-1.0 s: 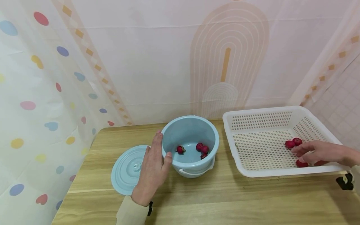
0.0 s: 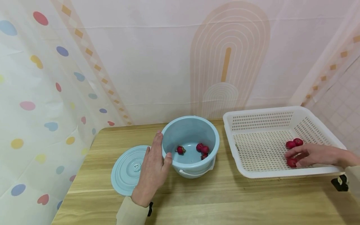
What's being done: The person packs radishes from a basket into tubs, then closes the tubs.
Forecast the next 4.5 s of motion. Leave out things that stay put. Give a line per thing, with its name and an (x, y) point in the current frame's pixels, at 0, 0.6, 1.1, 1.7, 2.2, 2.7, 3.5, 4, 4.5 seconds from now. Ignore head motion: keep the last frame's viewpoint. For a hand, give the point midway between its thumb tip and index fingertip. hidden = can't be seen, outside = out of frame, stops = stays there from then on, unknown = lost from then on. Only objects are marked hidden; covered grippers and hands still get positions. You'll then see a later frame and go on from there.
red radish: (292, 162) (291, 162) (289, 150) (288, 142) (282, 138) (267, 136) (233, 137) (212, 140) (202, 145)
right hand: (280, 160) (279, 161) (278, 149) (280, 140) (275, 138) (260, 138) (226, 139) (205, 142) (193, 146)

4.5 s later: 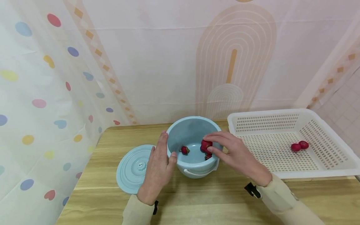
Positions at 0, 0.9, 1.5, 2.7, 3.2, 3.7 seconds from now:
red radish: (207, 144) (184, 159) stops
right hand: (197, 146) (207, 145) (246, 141) (280, 128) (283, 128) unknown

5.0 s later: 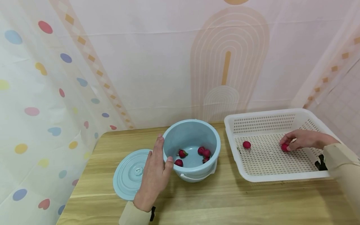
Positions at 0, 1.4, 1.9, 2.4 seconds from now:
red radish: hidden (284, 127) (276, 129) (269, 131)

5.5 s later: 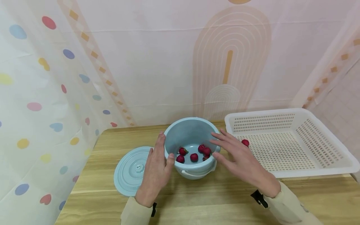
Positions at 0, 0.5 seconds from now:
right hand: (203, 147) (220, 139)

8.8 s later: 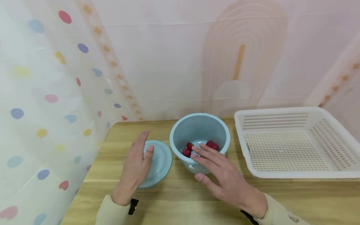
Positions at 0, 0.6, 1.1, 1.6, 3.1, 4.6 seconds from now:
light blue round lid: (153, 163) (153, 163) (153, 163) (153, 163) (141, 163) (127, 165)
left hand: (143, 137) (113, 145) (112, 151) (117, 152) (115, 154) (98, 155)
right hand: (185, 165) (159, 187) (151, 177) (158, 162) (157, 159) (144, 161)

